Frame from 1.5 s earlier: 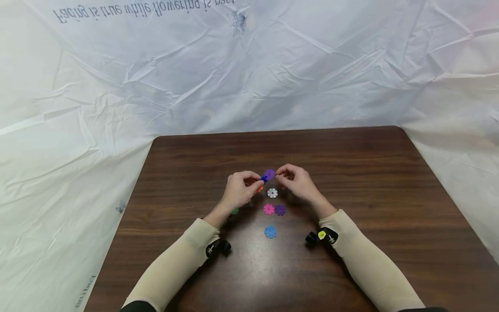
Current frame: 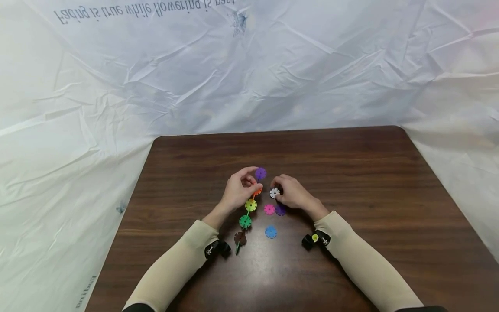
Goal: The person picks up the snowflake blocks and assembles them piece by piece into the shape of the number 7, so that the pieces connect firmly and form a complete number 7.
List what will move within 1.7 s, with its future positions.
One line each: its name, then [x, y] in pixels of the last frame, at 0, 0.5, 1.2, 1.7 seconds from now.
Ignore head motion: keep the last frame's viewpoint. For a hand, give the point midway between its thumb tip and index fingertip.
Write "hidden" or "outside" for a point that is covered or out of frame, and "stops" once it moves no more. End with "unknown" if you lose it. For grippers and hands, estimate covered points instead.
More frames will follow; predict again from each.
white snowflake block: [274, 192] [273, 185] [273, 176] [272, 176]
right hand: [275, 193] [275, 184] [275, 175] [275, 175]

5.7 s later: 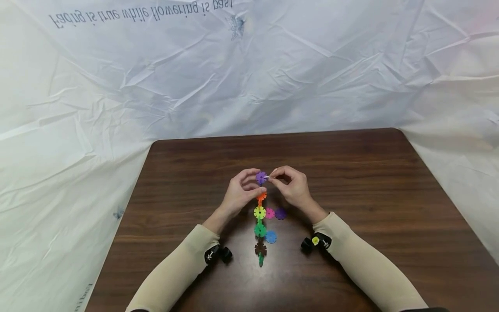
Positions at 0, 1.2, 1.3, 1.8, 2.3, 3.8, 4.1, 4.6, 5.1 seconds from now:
dark purple snowflake block: [281, 214] [281, 214] [281, 214] [281, 214] [281, 214] [280, 187] [280, 181] [279, 178] [278, 176]
right hand: [273, 180] [276, 201] [277, 204] [278, 213] [280, 217] [281, 186] [282, 181] [281, 178] [280, 176]

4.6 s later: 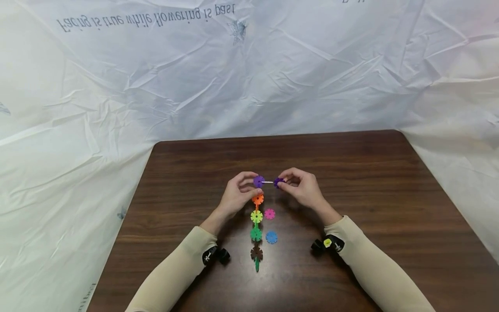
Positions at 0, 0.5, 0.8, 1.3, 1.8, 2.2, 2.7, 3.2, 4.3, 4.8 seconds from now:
right hand: [281, 182] [280, 179] [281, 178] [280, 180] [282, 180] [280, 181] [279, 182] [279, 182] [275, 193] [268, 213]

